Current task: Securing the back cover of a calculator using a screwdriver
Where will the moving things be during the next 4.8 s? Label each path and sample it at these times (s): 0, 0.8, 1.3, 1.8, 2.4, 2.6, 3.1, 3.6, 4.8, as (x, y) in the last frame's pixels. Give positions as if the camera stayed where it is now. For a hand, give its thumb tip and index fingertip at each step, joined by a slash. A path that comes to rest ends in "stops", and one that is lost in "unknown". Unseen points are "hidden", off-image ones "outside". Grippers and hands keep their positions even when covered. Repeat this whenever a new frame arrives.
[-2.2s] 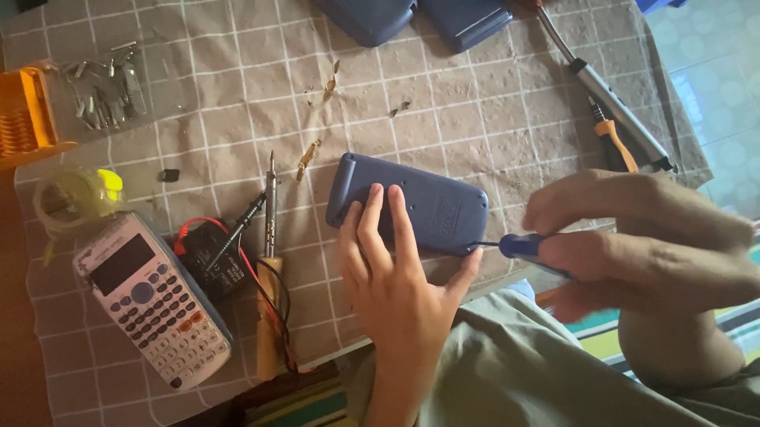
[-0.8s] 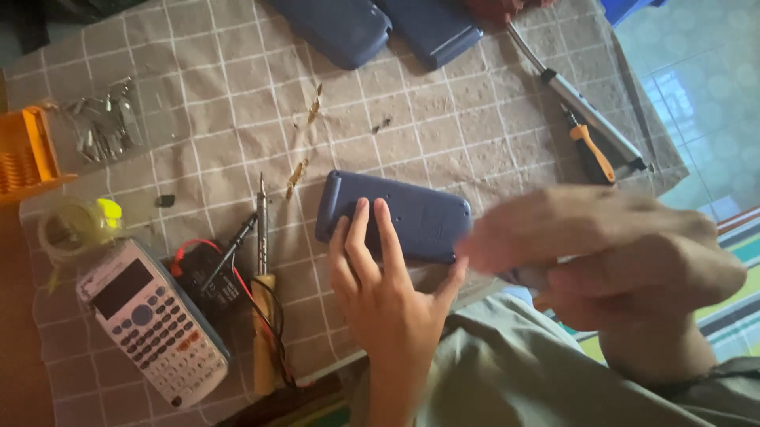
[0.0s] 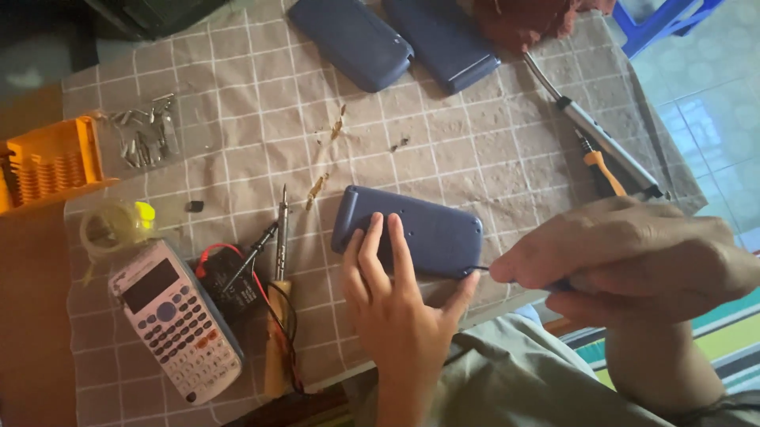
blue-handled screwdriver: (546, 283) (522, 266) (524, 270) (529, 253) (540, 253) (531, 261) (533, 252) (537, 252) (534, 273)
left hand: (473, 266)/(393, 217) (476, 265)/(431, 214) stops
right hand: (542, 306)/(583, 276) (570, 301)/(572, 288) (564, 287)/(551, 291) (564, 330)/(567, 256) (526, 265)/(604, 236) (644, 292)/(593, 260) (551, 280)/(610, 221) (546, 276)/(628, 245) (563, 335)/(550, 272)

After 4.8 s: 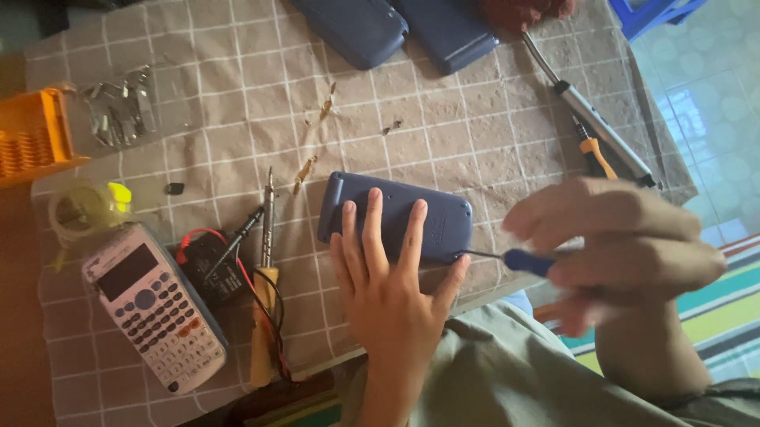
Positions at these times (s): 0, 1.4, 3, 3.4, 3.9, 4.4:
blue-handled screwdriver: (531, 263) (524, 259) hidden (464, 114) hidden hidden
right hand: (559, 328)/(547, 263) (544, 285)/(567, 252) (603, 304)/(599, 284) (424, 129)/(419, 114) (398, 118)/(410, 119) (499, 219)/(487, 216)

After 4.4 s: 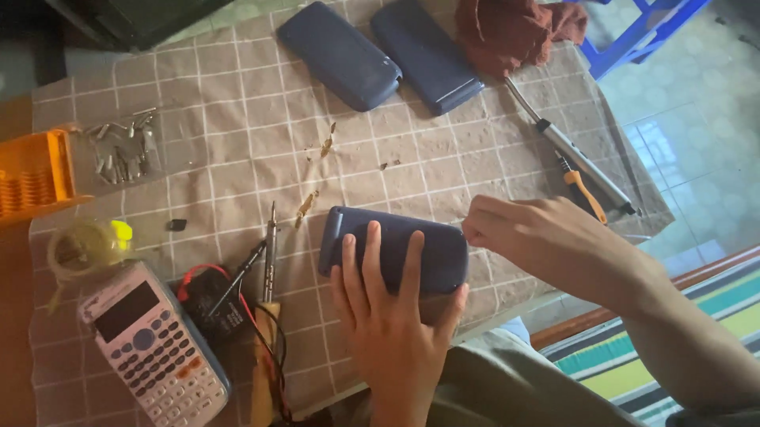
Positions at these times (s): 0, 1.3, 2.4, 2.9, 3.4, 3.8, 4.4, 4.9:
blue-handled screwdriver: hidden hidden (533, 228) (527, 231) (530, 229) (530, 230) (532, 226) (532, 249)
right hand: (494, 250)/(482, 247) (532, 235)/(514, 211) (576, 218)/(627, 229) (577, 238)/(618, 240) (577, 225)/(629, 235) (575, 240)/(614, 244) (581, 230)/(640, 236) (490, 244)/(489, 237)

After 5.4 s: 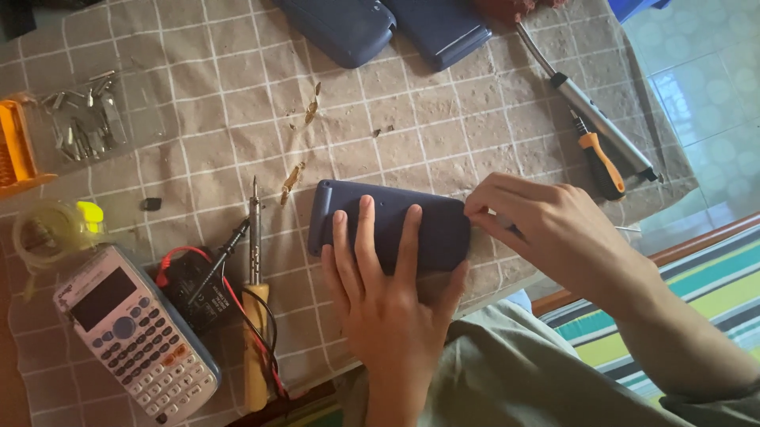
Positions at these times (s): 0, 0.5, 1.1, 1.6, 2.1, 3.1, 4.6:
blue-handled screwdriver: (518, 230) (530, 232) (604, 198) (614, 195) (593, 198) (535, 205) (533, 203)
right hand: (472, 218)/(473, 219) (478, 225)/(469, 218) (496, 205)/(469, 211) (485, 211)/(472, 210) unknown

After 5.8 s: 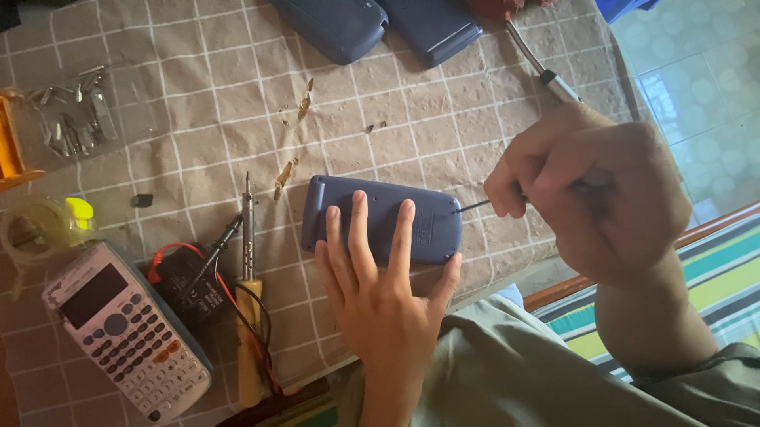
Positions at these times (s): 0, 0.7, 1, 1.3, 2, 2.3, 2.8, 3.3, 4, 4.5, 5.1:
blue-handled screwdriver: (525, 193) (519, 194) (522, 198) (521, 207) (526, 215) (538, 207) (544, 190) (525, 197) (519, 202) (511, 193) (526, 196)
right hand: (540, 160)/(555, 180) (572, 196)/(513, 175) (537, 210)/(512, 169) (582, 206)/(594, 194) (564, 211)/(582, 209) (546, 223)/(605, 206) (538, 219)/(585, 179) (537, 218)/(570, 208) (525, 191)/(629, 159) (546, 198)/(544, 177) (558, 132)/(602, 137)

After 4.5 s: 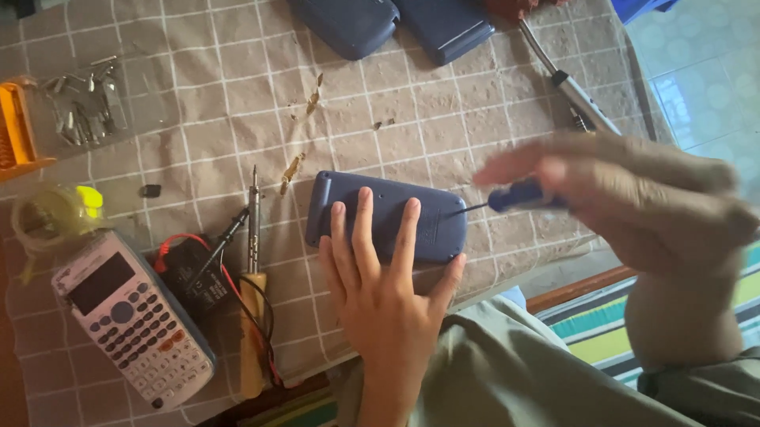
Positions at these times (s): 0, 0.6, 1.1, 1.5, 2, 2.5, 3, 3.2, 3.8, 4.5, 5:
blue-handled screwdriver: (513, 197) (529, 199) (523, 203) (537, 196) (529, 197) (523, 202) (527, 201) (531, 211) (541, 205) (516, 208) (556, 250)
right hand: (549, 202)/(546, 182) (564, 137)/(608, 143) (582, 182)/(564, 174) (562, 202)/(627, 136) (601, 194)/(551, 163) (584, 198)/(540, 187) (551, 231)/(569, 155) (597, 191)/(560, 170) (613, 233)/(567, 173) (563, 237)/(534, 198) (667, 263)/(617, 238)

